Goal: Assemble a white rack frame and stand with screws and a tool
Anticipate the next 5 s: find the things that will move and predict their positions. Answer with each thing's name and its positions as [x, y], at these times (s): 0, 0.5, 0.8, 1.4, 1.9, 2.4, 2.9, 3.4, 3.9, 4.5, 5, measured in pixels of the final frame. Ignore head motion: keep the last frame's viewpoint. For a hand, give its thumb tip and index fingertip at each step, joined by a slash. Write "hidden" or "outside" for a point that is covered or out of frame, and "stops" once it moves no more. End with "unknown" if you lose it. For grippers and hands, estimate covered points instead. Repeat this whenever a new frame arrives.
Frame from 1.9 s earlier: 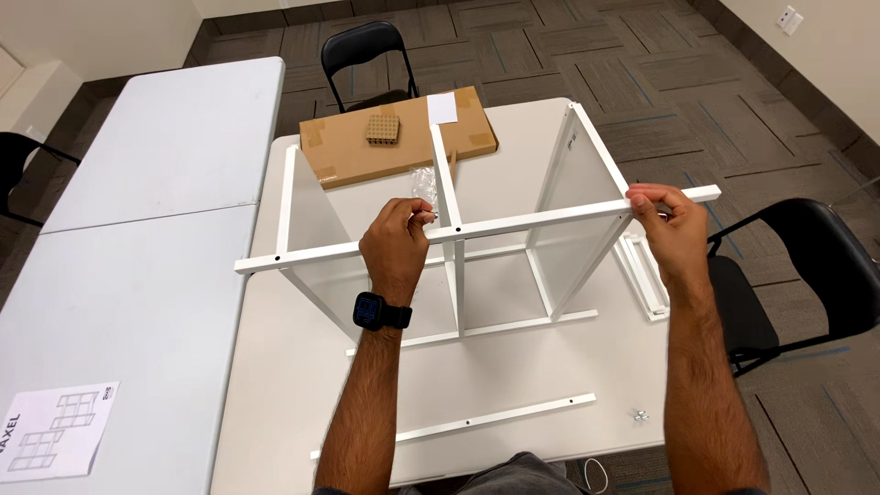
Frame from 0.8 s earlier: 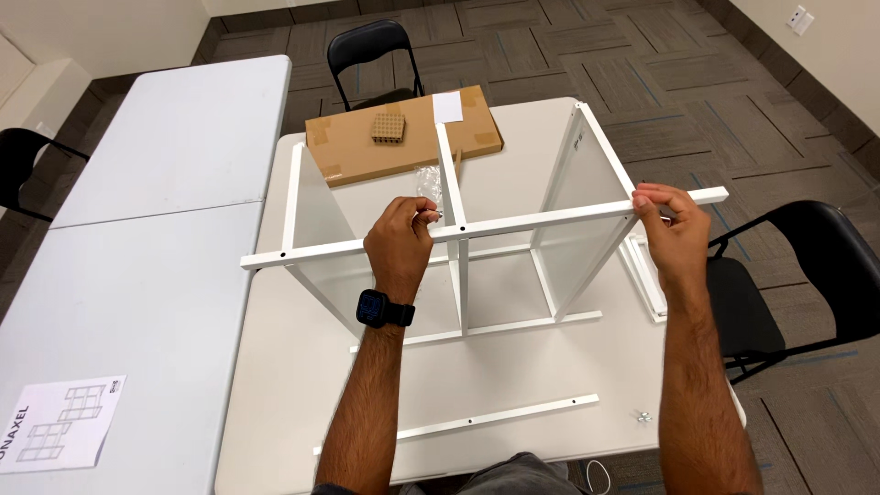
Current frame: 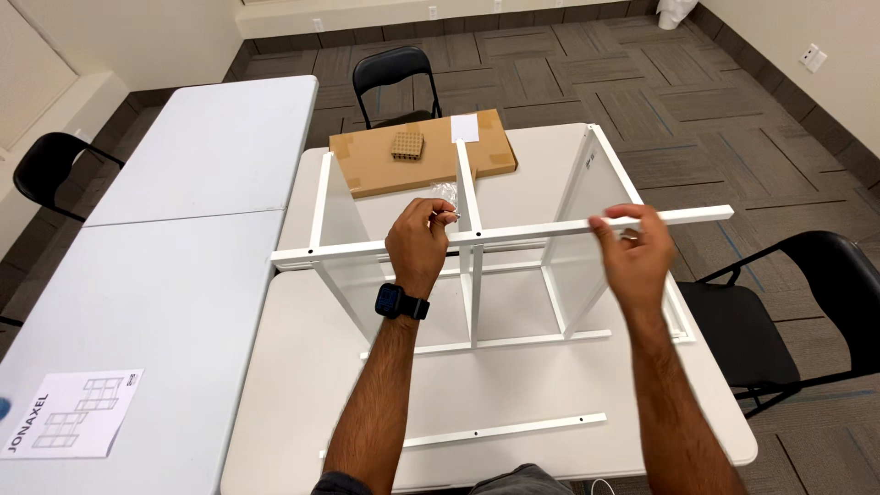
small metal Allen key: [630, 239] [535, 254] [522, 258] hidden hidden hidden [502, 236] [501, 233] [501, 235] [495, 232] [492, 231]
silver screw: [452, 216] [482, 237] [483, 250] [481, 234] [475, 235] [475, 235] stops
silver screw: hidden [476, 237] [460, 248] [431, 268] [436, 274] [440, 278] [429, 277] [417, 276] [406, 275] [300, 258] [308, 249]
left hand: [452, 209]/[450, 213] [477, 229]/[474, 230] [481, 246]/[479, 243] [416, 259]/[432, 259] [424, 270]/[434, 271] [438, 275]/[436, 275] [444, 275]/[439, 271] [436, 274]/[442, 271] [394, 272]/[410, 264] [302, 251]/[292, 250] [309, 237]/[304, 238]
right hand: [595, 220]/[610, 216] [499, 248]/[502, 229] [487, 254]/[488, 244] [485, 222]/[484, 217] [479, 230]/[482, 227] [479, 239]/[479, 235] [477, 232]/[480, 229] [475, 231]/[478, 230] [474, 233]/[480, 232] [474, 233]/[476, 231] [465, 232]/[476, 226]

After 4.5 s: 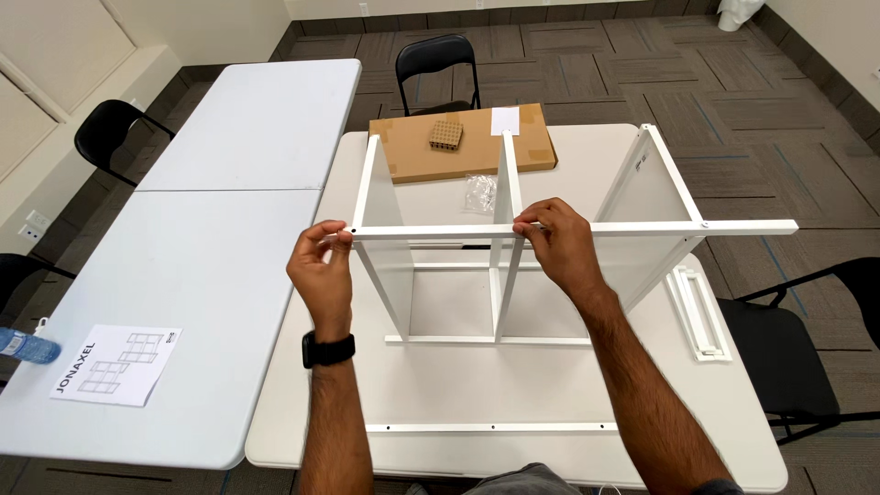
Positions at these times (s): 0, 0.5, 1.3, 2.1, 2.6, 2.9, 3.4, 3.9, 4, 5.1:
silver screw: [345, 234] [351, 227] [357, 224] stops
left hand: [348, 227]/[338, 226] [353, 216]/[348, 216] [363, 221]/[354, 221] [357, 221]/[358, 220] [357, 225]/[356, 223] [353, 226]/[358, 224] [360, 226]/[361, 224] [356, 225]/[355, 227] [354, 226]/[357, 228] [351, 230]/[361, 220]

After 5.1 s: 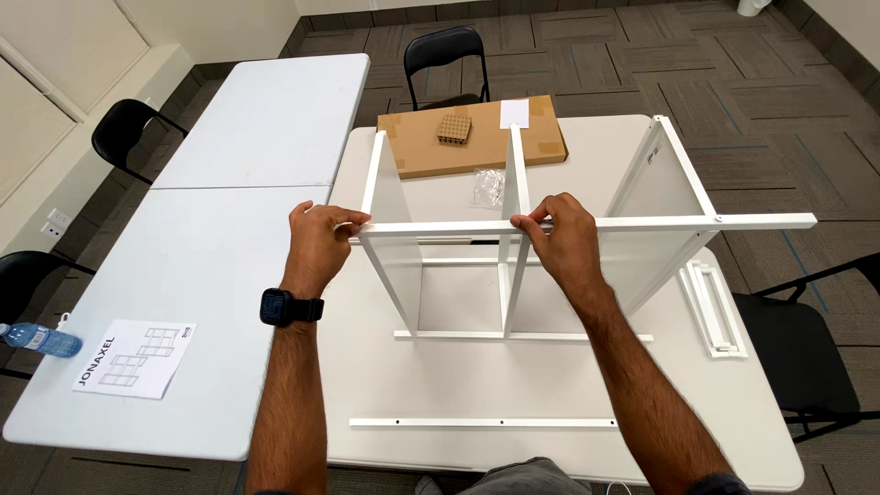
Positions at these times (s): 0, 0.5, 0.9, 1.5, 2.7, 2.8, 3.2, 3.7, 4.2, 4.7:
left hand: [358, 229]/[367, 219] [365, 226]/[368, 223] [369, 226]/[359, 223] [369, 225]/[362, 222] [511, 259]/[506, 222] stops
right hand: [517, 218]/[533, 221] [518, 219]/[533, 222] [522, 222]/[529, 217] [528, 220]/[529, 220] [527, 224]/[531, 219] [525, 223]/[531, 220] [514, 223]/[534, 219] [525, 228]/[532, 221] [515, 220]/[527, 216] [578, 220]/[544, 202]

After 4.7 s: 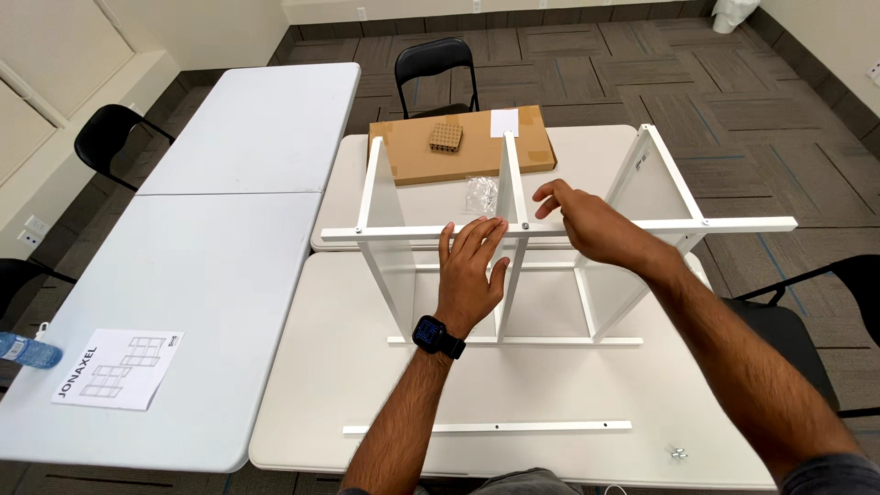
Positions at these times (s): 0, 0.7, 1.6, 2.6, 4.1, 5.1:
small metal Allen key: hidden [556, 197] [554, 195] [535, 213] [530, 220] [519, 224]
right hand: [577, 222]/[543, 205] [564, 197]/[550, 178] [564, 198]/[552, 184] [544, 214]/[528, 205] [541, 224]/[529, 218] [509, 226]/[510, 222]

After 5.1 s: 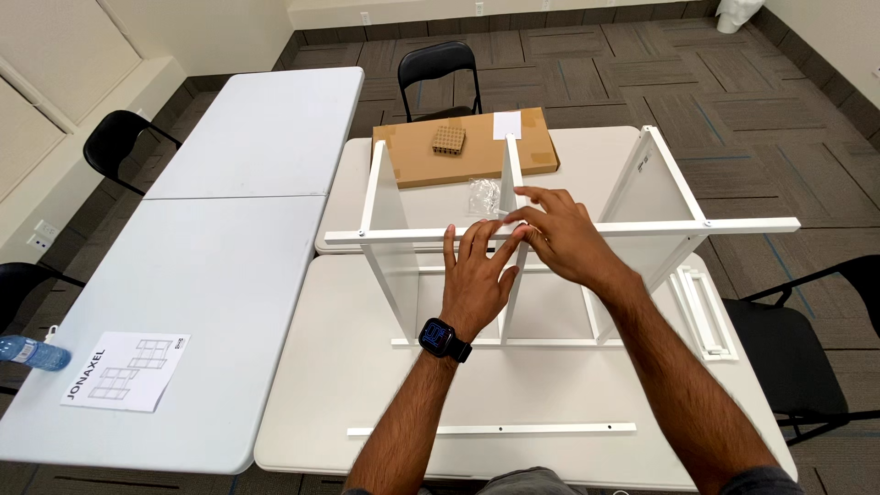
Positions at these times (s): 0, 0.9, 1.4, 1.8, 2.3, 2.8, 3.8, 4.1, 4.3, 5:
small metal Allen key: [521, 226] [528, 218] [517, 235] [537, 223] [515, 219] [524, 213] [531, 219] [528, 219] [528, 218] [583, 214]
right hand: [511, 228]/[512, 224] [516, 223]/[519, 218] [517, 238]/[522, 248] [542, 220]/[552, 229] [512, 226]/[510, 223] [523, 221]/[516, 205] [525, 219]/[538, 222] [524, 221]/[528, 222] [523, 222]/[522, 218] [581, 210]/[581, 213]

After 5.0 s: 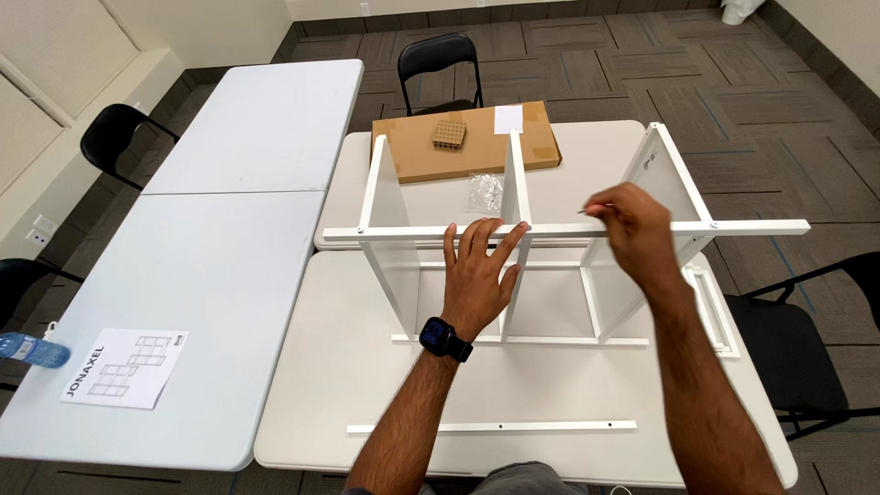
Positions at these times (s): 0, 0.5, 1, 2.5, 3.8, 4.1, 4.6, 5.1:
small metal Allen key: [586, 210] [749, 228] [719, 225] [732, 229] [741, 220] [731, 228] [717, 213] [734, 227]
left hand: [515, 268]/[525, 226] [601, 268]/[615, 235] [655, 273]/[696, 226] [658, 263]/[708, 222] [654, 246]/[715, 225] [650, 248]/[715, 226] [660, 248]/[710, 223] [650, 246]/[714, 225]
right hand: [583, 206]/[584, 209] [761, 215]/[754, 223] [723, 217]/[733, 222] [726, 245]/[741, 249] [756, 227]/[756, 217] [747, 239]/[751, 250] [713, 210]/[709, 209] [749, 237]/[748, 252]

